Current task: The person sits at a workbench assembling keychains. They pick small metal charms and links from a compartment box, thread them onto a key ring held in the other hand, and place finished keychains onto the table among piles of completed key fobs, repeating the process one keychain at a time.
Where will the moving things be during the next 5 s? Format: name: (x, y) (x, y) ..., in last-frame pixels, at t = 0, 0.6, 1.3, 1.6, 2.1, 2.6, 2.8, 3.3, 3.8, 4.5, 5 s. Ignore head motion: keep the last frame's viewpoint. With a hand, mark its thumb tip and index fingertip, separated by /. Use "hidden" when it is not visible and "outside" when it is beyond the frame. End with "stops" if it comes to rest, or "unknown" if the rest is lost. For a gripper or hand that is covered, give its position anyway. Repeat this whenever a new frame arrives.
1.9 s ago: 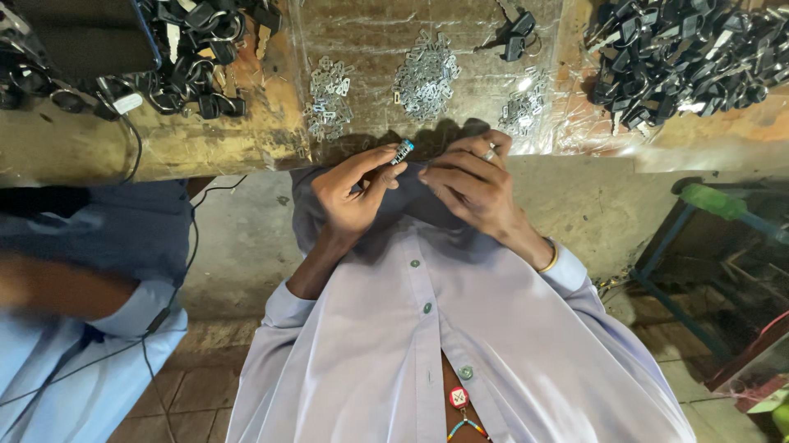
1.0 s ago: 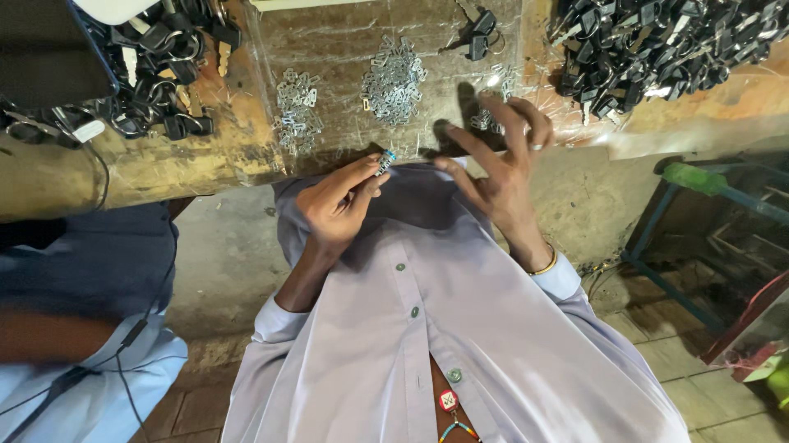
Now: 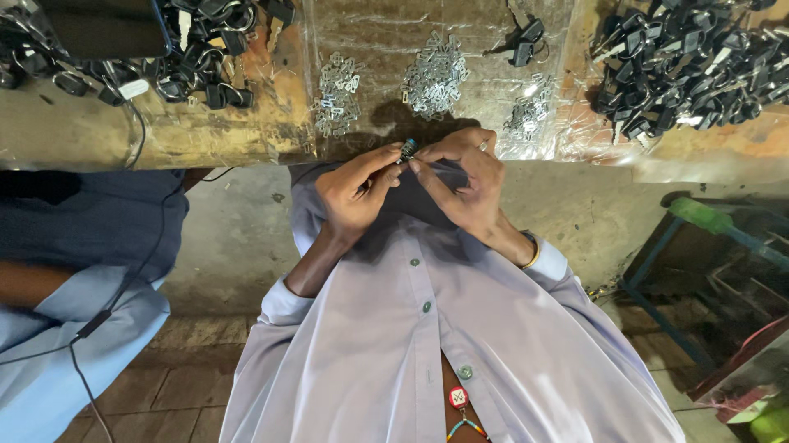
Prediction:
metal lock cylinder with blue cap: (407, 151) (353, 162) (381, 152) (382, 153) (348, 169) (312, 186) (355, 178) (387, 173) (398, 179) (466, 138) hidden
pair of black-headed keys on a ring: (525, 41) (525, 41) (525, 41) (525, 41) (525, 41) (525, 41) (525, 41) (518, 154) (512, 147) (504, 138) hidden
left hand: (396, 165)/(393, 148) (349, 173)/(343, 161) (372, 165)/(367, 150) (379, 167)/(367, 152) (344, 197)/(340, 188) (306, 185)/(305, 176) (352, 177)/(347, 170) (385, 173)/(384, 162) (405, 190)/(389, 164) (406, 182)/(324, 114) (362, 161)/(324, 106)
right hand: (416, 164)/(426, 156) (390, 170)/(381, 153) (400, 161)/(398, 152) (389, 164)/(402, 156) (355, 209)/(352, 175) (382, 169)/(378, 129) (490, 87)/(494, 61) (526, 134)/(540, 117) (415, 183)/(416, 166) (489, 149)/(496, 125) unknown

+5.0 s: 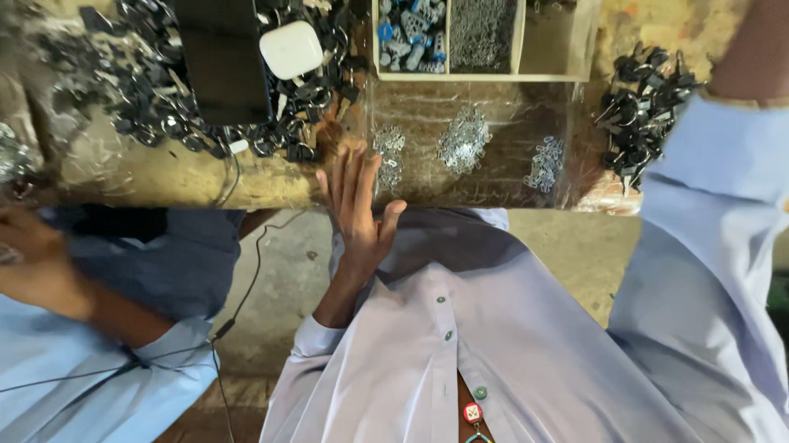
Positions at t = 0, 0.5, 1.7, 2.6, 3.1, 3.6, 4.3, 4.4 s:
metal lock cylinder with blue cap: hidden hidden (425, 34) (461, 25) (457, 35) (463, 28) (459, 37) (458, 37)
left hand: (402, 199)/(373, 156) (407, 184)/(393, 151) (451, 48)/(440, 25) (457, 43)/(456, 14) (458, 50)/(455, 20) stops

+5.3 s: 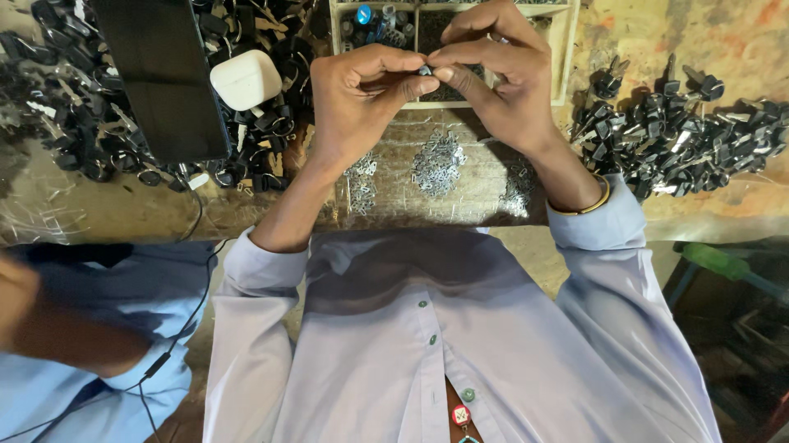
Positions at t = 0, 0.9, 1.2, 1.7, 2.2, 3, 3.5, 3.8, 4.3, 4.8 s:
metal lock cylinder with blue cap: (424, 70) (426, 72) (425, 70) (433, 56) (437, 64) (433, 65) (438, 63) (433, 65) stops
right hand: (440, 70)/(439, 61) (441, 72)/(438, 63) (437, 68)/(434, 60) (461, 56)/(466, 47) (459, 49)/(464, 42) (452, 56)/(459, 47) (453, 55)/(444, 49) (445, 66)/(441, 51) (442, 63)/(442, 51) (453, 70)/(444, 55)

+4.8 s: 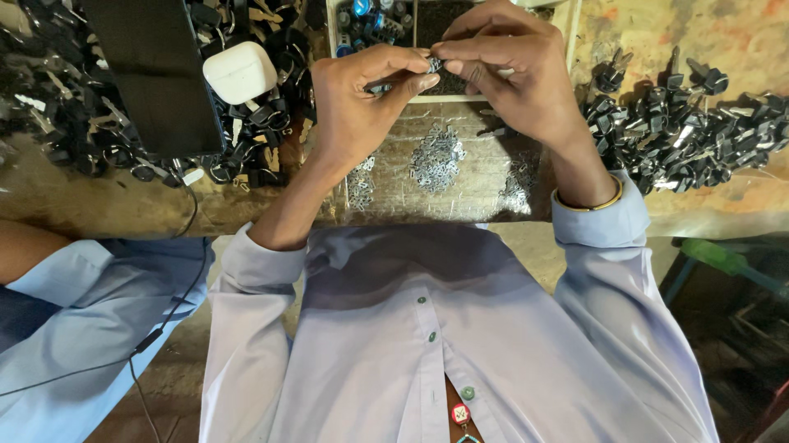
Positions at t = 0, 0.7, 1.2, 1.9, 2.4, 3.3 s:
metal lock cylinder with blue cap: (433, 64) (434, 62) (435, 51) (406, 138) (415, 223) (413, 212)
left hand: (426, 74)/(424, 60) (426, 76)/(421, 61) (424, 66)/(417, 51) (396, 148)/(385, 135) (409, 234)/(405, 219) (405, 225)/(401, 212)
right hand: (453, 63)/(443, 48) (459, 53)/(452, 52) (540, 78)/(543, 68) (470, 205)/(494, 177) (464, 233)/(460, 230) (421, 219)/(422, 205)

